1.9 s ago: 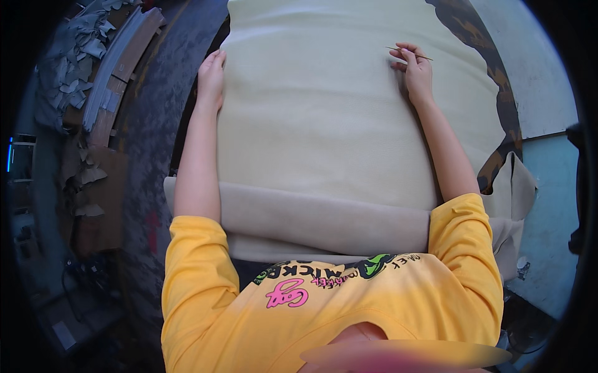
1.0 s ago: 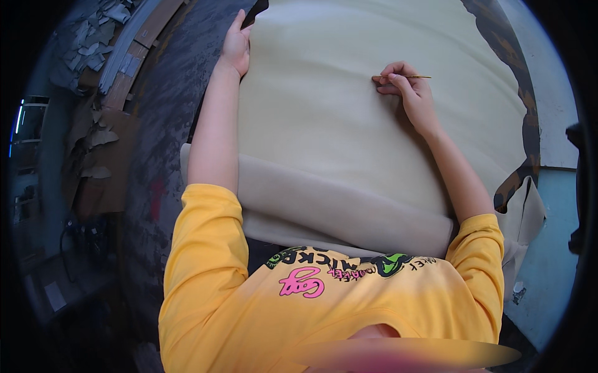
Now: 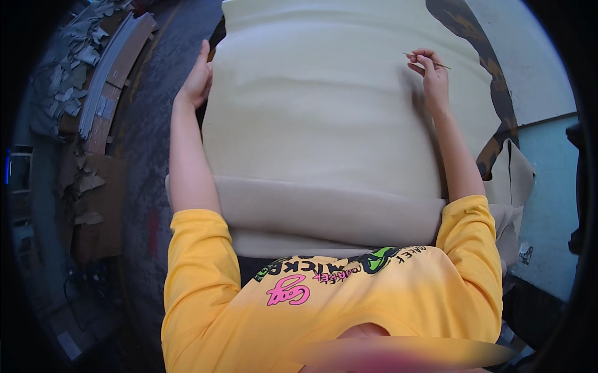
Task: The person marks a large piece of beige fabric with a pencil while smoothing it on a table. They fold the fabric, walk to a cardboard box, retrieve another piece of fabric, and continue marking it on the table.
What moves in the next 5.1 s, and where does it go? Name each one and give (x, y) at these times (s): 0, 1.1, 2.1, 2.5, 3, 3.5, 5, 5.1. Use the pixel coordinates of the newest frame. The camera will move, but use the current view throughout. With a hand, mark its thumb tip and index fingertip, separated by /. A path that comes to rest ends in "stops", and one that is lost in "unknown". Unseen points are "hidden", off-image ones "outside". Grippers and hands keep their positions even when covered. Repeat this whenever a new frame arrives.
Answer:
large beige leather-like fabric sheet: (327, 126) (339, 134) (340, 131) (345, 133) (359, 130) (342, 124) (362, 129) (363, 127)
thin gold marking pencil: (427, 61) (434, 83) (437, 81) (516, 143) hidden hidden (517, 205) (516, 201)
left hand: (203, 43)/(238, 60) (203, 45)/(215, 56) (207, 43)/(216, 56) (208, 41)/(219, 55) (215, 41)/(198, 35) (268, 250)/(279, 232) (413, 203)/(429, 173) (417, 206)/(432, 176)
right hand: (420, 56)/(413, 53) (423, 80)/(419, 82) (426, 78)/(424, 81) (513, 130)/(507, 121) (489, 276)/(492, 269) (463, 245)/(463, 239) (504, 184)/(495, 167) (503, 180)/(493, 163)

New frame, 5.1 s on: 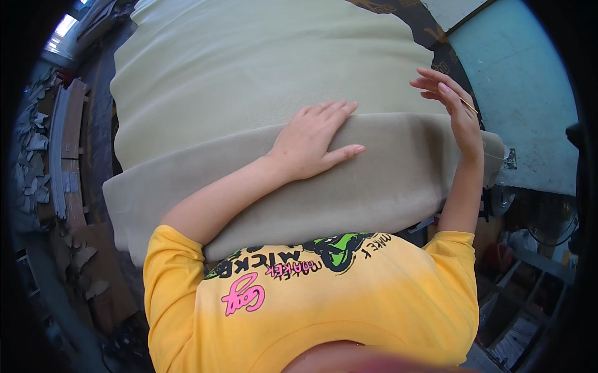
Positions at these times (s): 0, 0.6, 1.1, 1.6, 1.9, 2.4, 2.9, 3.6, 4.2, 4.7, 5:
large beige leather-like fabric sheet: (290, 101) (224, 103) stops
thin gold marking pencil: (466, 105) (384, 80) (377, 72) (408, 37) (340, 13) (409, 51) (353, 26) (251, 36) (240, 24) (230, 32) (211, 45)
left hand: (345, 155)/(350, 117) (351, 212)/(373, 189) (347, 212)/(371, 189) (349, 209)/(371, 184) stops
right hand: (438, 87)/(419, 75) (377, 83)/(376, 84) (368, 75)/(369, 77) (395, 34)/(393, 34) (329, 11)/(330, 14) (394, 45)/(397, 51) (341, 24)/(342, 30) (242, 38)/(238, 44) (231, 27)/(226, 32) (219, 37)/(217, 44) (205, 49)/(206, 52)

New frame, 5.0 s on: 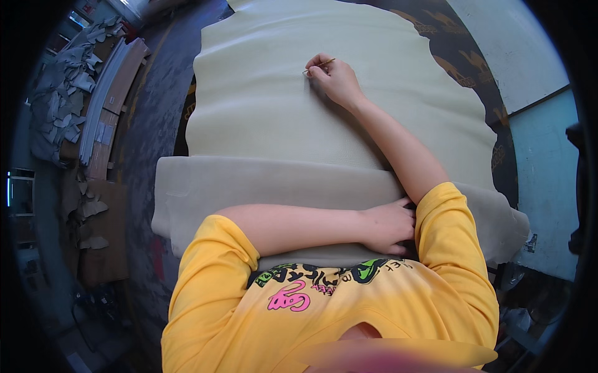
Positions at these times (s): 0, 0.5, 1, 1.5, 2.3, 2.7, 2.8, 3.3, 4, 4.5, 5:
thin gold marking pencil: (320, 65) (381, 51) (383, 44) (380, 23) (330, 33) (341, 40) (336, 43) (343, 37) (343, 35) (390, 24) (405, 32)
left hand: (403, 251)/(419, 238) (404, 252)/(419, 240) (403, 254)/(420, 239) (409, 244)/(425, 239) (412, 238)/(426, 236) (409, 241)/(424, 237) (409, 245)/(426, 238) (410, 238)/(426, 236) stops
right hand: (314, 68)/(312, 70) (371, 49)/(368, 52) (377, 44)/(371, 46) (375, 19)/(370, 22) (325, 33)/(318, 36) (330, 41)/(329, 48) (329, 43)/(328, 49) (336, 37)/(334, 42) (334, 36)/(333, 39) (380, 19)/(375, 24) (400, 28)/(396, 32)

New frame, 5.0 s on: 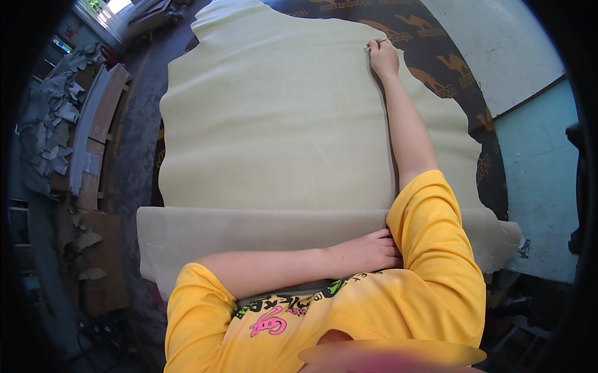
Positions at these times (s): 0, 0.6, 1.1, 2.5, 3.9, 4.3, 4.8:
thin gold marking pencil: (377, 44) (385, 63) (418, 95) (427, 98) (371, 70) (369, 58) (388, 87)
right hand: (371, 40)/(368, 44) (376, 62)/(371, 66) (410, 96)/(405, 102) (420, 96)/(415, 101) (368, 68)/(360, 72) (364, 57)/(358, 63) (381, 87)/(376, 93)

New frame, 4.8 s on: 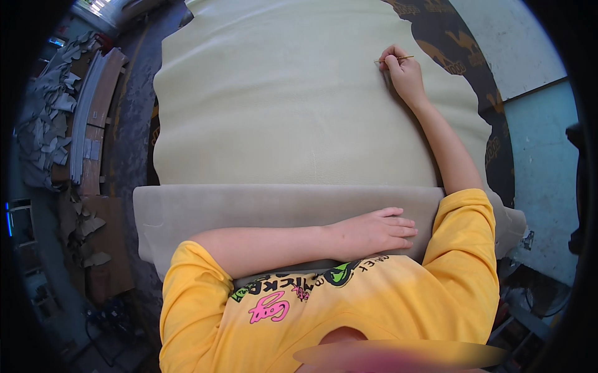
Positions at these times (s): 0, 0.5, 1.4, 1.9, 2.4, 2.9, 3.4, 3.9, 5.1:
large beige leather-like fabric sheet: (308, 135) (308, 135) (308, 135) (308, 135) (308, 135) (308, 135) (339, 133) (330, 134) (321, 151)
thin gold marking pencil: (395, 59) (378, 47) (314, 72) (331, 67) (349, 52) (520, 200) hidden hidden (419, 139)
left hand: (390, 252)/(409, 246) (388, 253)/(409, 245) (395, 257)/(413, 239) (396, 257)/(409, 241) (397, 254)/(412, 239) (395, 255)/(413, 238) (362, 285)/(386, 267) (266, 265)/(258, 246) (271, 260)/(251, 248)
right hand: (387, 58)/(382, 64) (373, 43)/(367, 48) (316, 62)/(303, 66) (320, 72)/(318, 76) (339, 51)/(331, 53) (520, 187)/(516, 176) unknown

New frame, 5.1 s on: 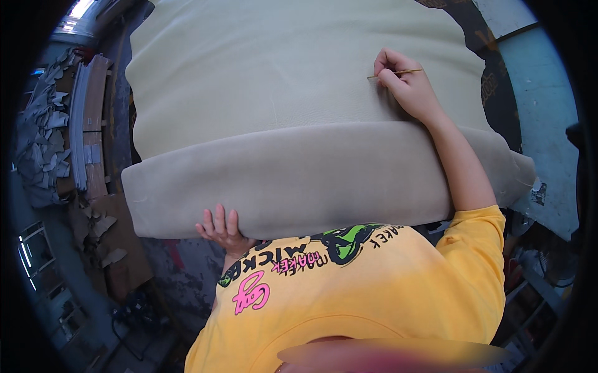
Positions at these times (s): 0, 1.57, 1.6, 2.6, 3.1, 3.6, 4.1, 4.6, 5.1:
large beige leather-like fabric sheet: (308, 107) (289, 101) (288, 100) (315, 102) (290, 57) (283, 48) (281, 97) (275, 58) (273, 125)
thin gold marking pencil: (396, 73) (355, 4) outside (487, 83) (524, 136) (506, 129) (487, 123) (467, 117) (538, 136)
left hand: (257, 221)/(233, 209) (260, 215)/(239, 202) (259, 215)/(239, 202) (225, 237)/(238, 208) (205, 134)/(184, 86) (217, 153)/(227, 119) (163, 221)/(169, 176) (210, 177)/(209, 131) (181, 249)/(193, 219)
right hand: (382, 70)/(384, 76) outside outside (482, 198)/(481, 189) (523, 116)/(529, 102) (481, 103)/(496, 106) unknown

